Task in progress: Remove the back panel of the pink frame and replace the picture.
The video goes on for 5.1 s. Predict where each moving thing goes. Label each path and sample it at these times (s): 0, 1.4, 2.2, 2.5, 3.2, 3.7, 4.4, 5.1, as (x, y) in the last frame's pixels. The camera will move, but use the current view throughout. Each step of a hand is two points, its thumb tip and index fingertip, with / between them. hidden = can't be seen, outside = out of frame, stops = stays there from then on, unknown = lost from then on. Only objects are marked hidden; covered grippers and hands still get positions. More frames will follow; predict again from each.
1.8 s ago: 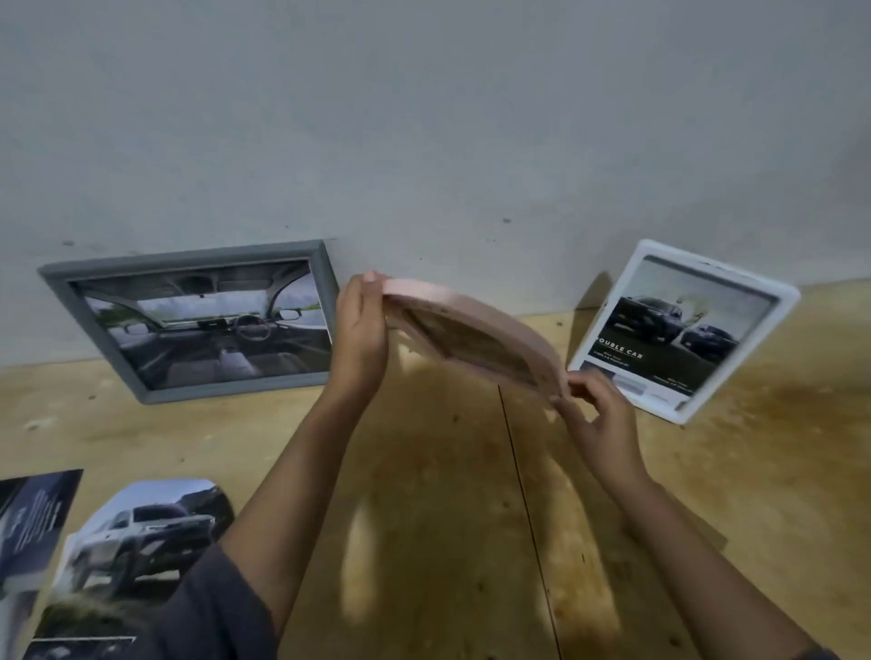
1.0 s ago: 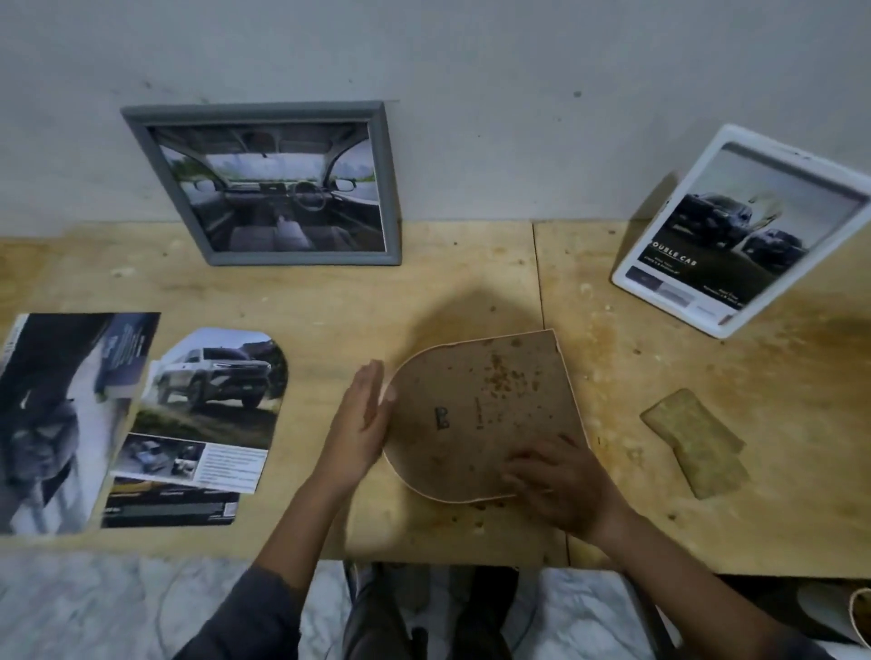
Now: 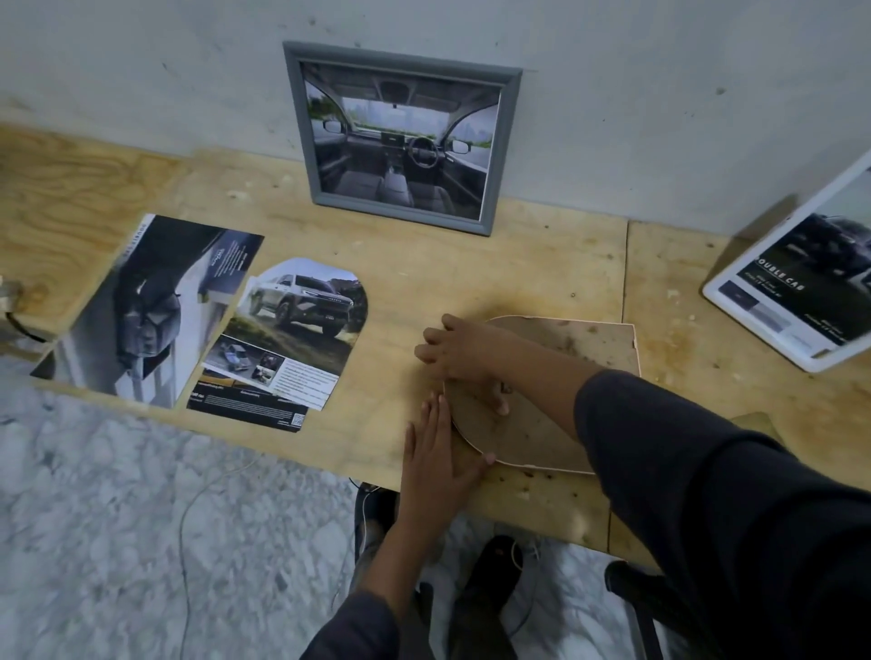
pink arched picture frame: (544, 395) (541, 394) (518, 393) (518, 399) (523, 415) (520, 389) stops
brown arched back panel: (547, 395) outside outside stops
white arched paper sheet: hidden (546, 395) (522, 397) (523, 402) (514, 349) (426, 286) (181, 309) (163, 317)
left hand: (494, 453)/(439, 392) (472, 428)/(435, 377) (433, 420)/(414, 361) (429, 429)/(420, 367) (431, 418)/(418, 364) (367, 331)/(359, 291) (75, 308)/(74, 292) (214, 322)/(202, 298)
right hand: (469, 381)/(429, 365) (859, 573)/(860, 562) (493, 397)/(432, 351) (469, 347)/(457, 350) (446, 280)/(430, 291) (392, 156)/(374, 151) (218, 302)/(236, 274) (305, 325)/(354, 294)

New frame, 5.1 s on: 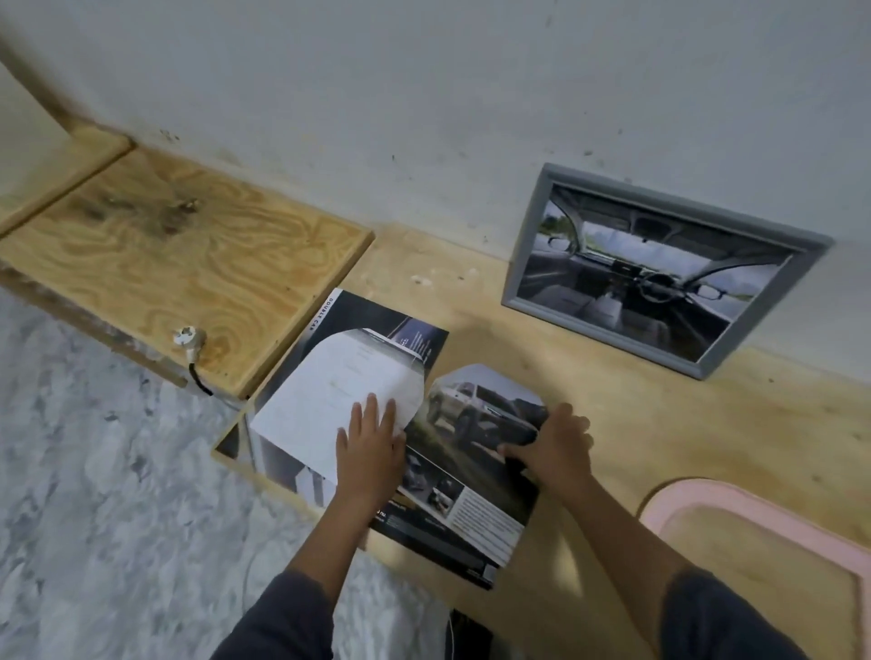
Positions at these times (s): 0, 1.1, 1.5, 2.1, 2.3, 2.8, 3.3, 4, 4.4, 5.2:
brown arched back panel: outside outside outside outside outside outside outside (775, 614) (746, 593) (743, 588)
arched silver pickup picture: (470, 456) (841, 564) (818, 656) (795, 620) (829, 634) (843, 637) (843, 637) (843, 637) hidden hidden
left hand: (403, 428)/(388, 395) (693, 479)/(730, 473) (713, 586)/(686, 530) (745, 623)/(728, 536) (843, 626)/(838, 555) outside outside (685, 545)/(698, 541) (676, 552)/(653, 512) (690, 590)/(704, 515)
right hand: (496, 449)/(548, 421) outside outside (780, 648)/(802, 588) outside outside outside outside outside outside/(814, 576)

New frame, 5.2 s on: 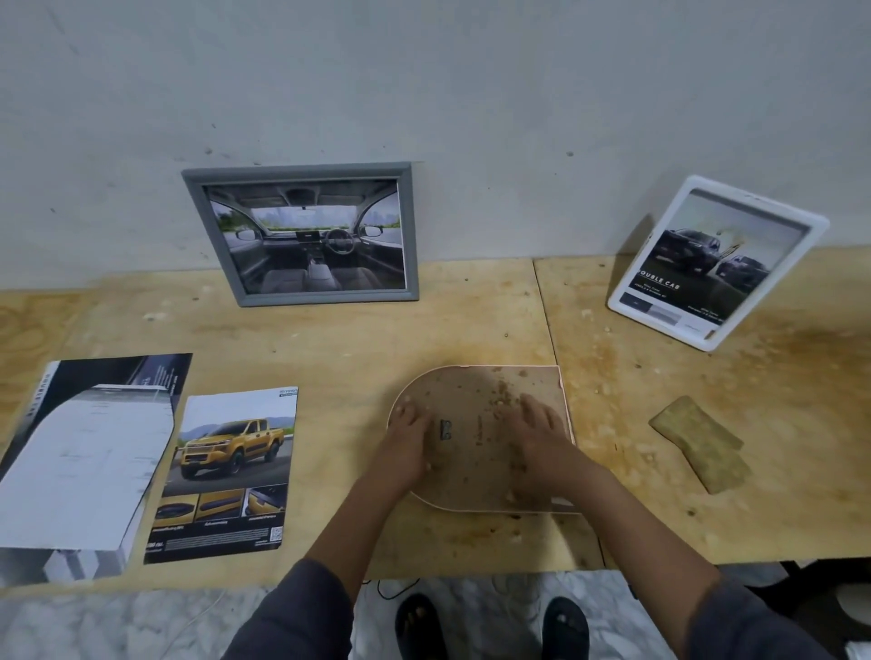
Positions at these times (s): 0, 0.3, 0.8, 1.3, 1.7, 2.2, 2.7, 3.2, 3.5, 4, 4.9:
pink arched picture frame: (486, 438) (486, 438) (487, 440) (509, 389) (500, 449) (494, 457) stops
arched silver pickup picture: hidden hidden hidden hidden (496, 445) (491, 454) (494, 459) (477, 457) (504, 449) (495, 439) (493, 450)
olive-brown wiping cloth: (701, 444) (701, 444) (701, 444) (701, 444) (701, 444) (690, 428) (574, 372) (481, 387) (433, 394) (405, 438) (416, 491)
left hand: (429, 459)/(428, 399) (431, 471)/(430, 403) (408, 435)/(394, 421) (380, 391)/(384, 376) (395, 452)/(404, 435) (412, 475)/(423, 462) (419, 494)/(407, 469) (417, 495)/(398, 468) (417, 499)/(399, 468) (423, 503)/(399, 464) (405, 412)/(408, 405)
right hand: (513, 479)/(500, 402) (503, 491)/(483, 408) (541, 443)/(571, 424) (614, 399)/(610, 382) (605, 465)/(593, 460) (686, 440)/(689, 425) (577, 368)/(572, 357) (488, 401)/(474, 385) (441, 408)/(425, 389) (415, 444)/(402, 437) (423, 504)/(413, 497)

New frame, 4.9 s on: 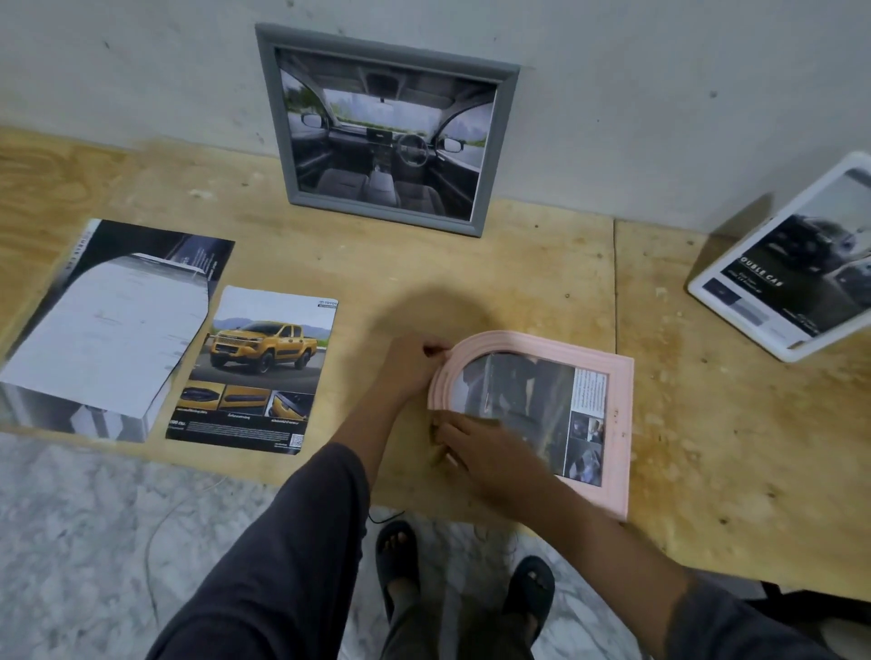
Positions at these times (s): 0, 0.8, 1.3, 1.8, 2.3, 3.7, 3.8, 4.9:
pink arched picture frame: (532, 418) (528, 412) (528, 410) (526, 411) (526, 413) (552, 431) stops
arched silver pickup picture: (531, 411) (527, 412) (526, 410) (525, 409) (525, 411) (549, 429) (550, 427) (560, 423)
olive-brown wiping cloth: (446, 433) (596, 506) (610, 491) (612, 437) (613, 393) (480, 507) (507, 488) (547, 432)
left hand: (447, 351)/(449, 346) (449, 351)/(451, 345) (447, 353)/(453, 345) (447, 353)/(452, 345) (447, 354)/(452, 345) (445, 402)/(445, 395) (445, 402)/(446, 395) (471, 411)/(455, 403)
right hand: (450, 447)/(440, 439) (607, 550)/(574, 505) (616, 536)/(604, 490) (605, 470)/(606, 421) (611, 424)/(607, 374) (500, 529)/(487, 522) (522, 496)/(507, 504) (540, 448)/(538, 409)

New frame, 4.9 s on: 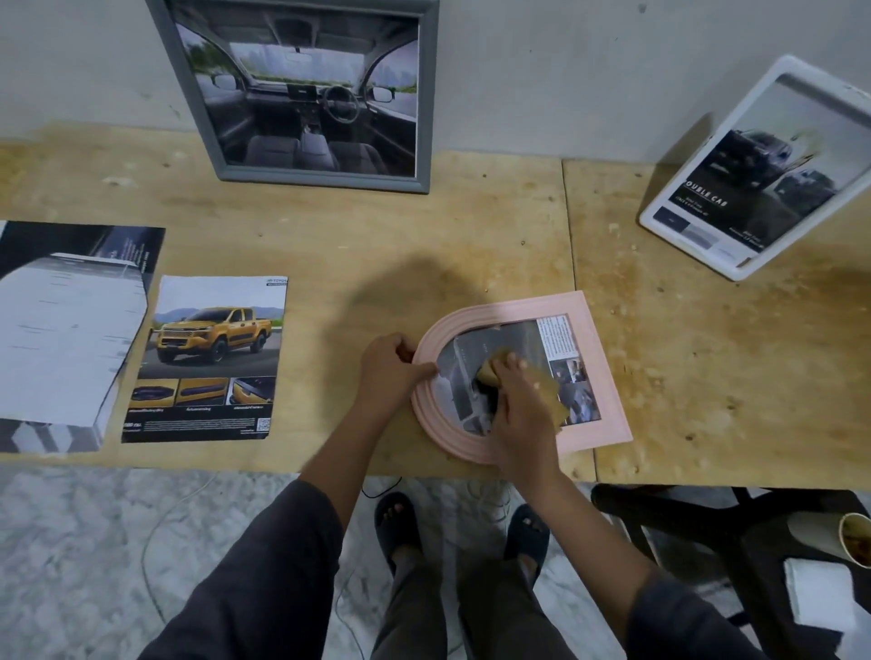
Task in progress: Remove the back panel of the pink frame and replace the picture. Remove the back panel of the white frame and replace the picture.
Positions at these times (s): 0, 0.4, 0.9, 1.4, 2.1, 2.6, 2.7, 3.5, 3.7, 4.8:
pink arched picture frame: (517, 377) (521, 377) (516, 378) (519, 380) (517, 381) (577, 154) (564, 126) (539, 99) stops
arched silver pickup picture: (524, 367) (521, 370) (512, 384) (513, 379) (516, 379) (575, 156) (562, 128) (538, 104) stops
olive-brown wiping cloth: (517, 381) (487, 398) (491, 353) (569, 374) (669, 355) stops
left hand: (436, 369)/(418, 364) (434, 368)/(418, 364) (433, 368)/(420, 364) (430, 366)/(425, 364) (434, 393)/(420, 373) (537, 27)/outside outside outside outside (814, 15)/(810, 20)
right hand: (508, 394)/(502, 357) (489, 420)/(459, 407) (510, 348)/(480, 347) (595, 356)/(580, 365) (591, 421)/(602, 392) (555, 249)/(559, 236) (536, 220)/(543, 206) (500, 187)/(511, 191) (517, 186)/(518, 187) (781, 280)/(780, 270)

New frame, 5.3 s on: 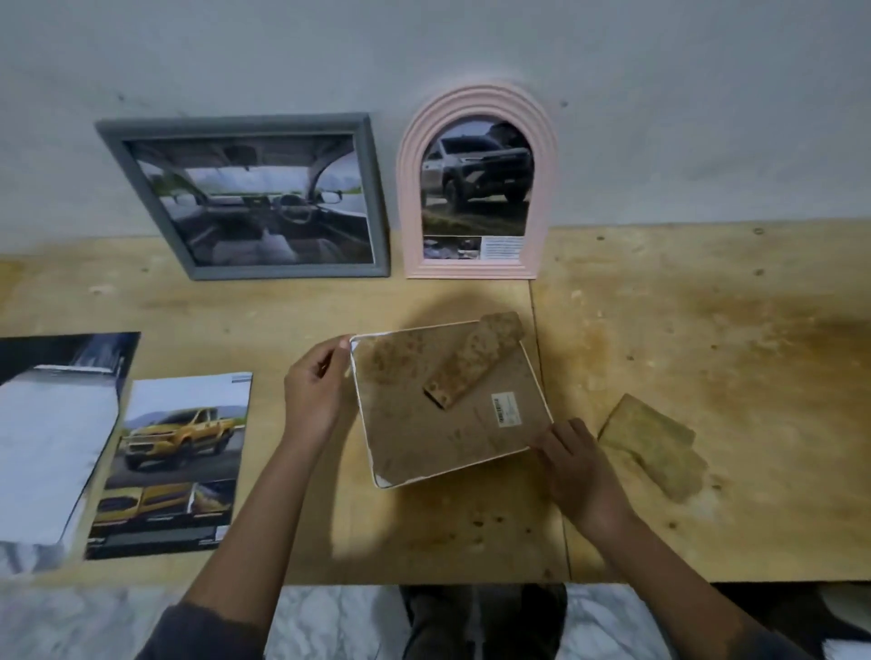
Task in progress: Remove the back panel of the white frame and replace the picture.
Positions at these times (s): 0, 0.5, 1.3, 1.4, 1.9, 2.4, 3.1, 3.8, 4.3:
white rectangular picture frame: (449, 400) (417, 426) (424, 449) (424, 447) (420, 452) (425, 444) (430, 433) (431, 440) (439, 467)
brown rectangular back panel with stand: (449, 400) (389, 425) (404, 451) (398, 450) (388, 431) (349, 366) (679, 352) stops
two-sided Double Cab truck picture: (723, 245) (723, 245) (723, 245) (723, 245) (723, 245) (723, 245) (723, 245) (436, 427) (424, 392)
left hand: (344, 342)/(357, 334) (341, 401)/(321, 367) (360, 496)/(321, 447) (361, 495)/(324, 447) (364, 495)/(325, 446) (363, 493)/(331, 450) (370, 496)/(336, 446) (373, 496)/(326, 449) (342, 503)/(311, 481)
right hand: (542, 446)/(530, 443) (449, 461)/(448, 459) (371, 434)/(342, 373) (367, 432)/(345, 384) (331, 405)/(342, 389) (416, 272)/(418, 280) (647, 398)/(666, 395) (481, 391)/(492, 369) (478, 346)/(474, 348)

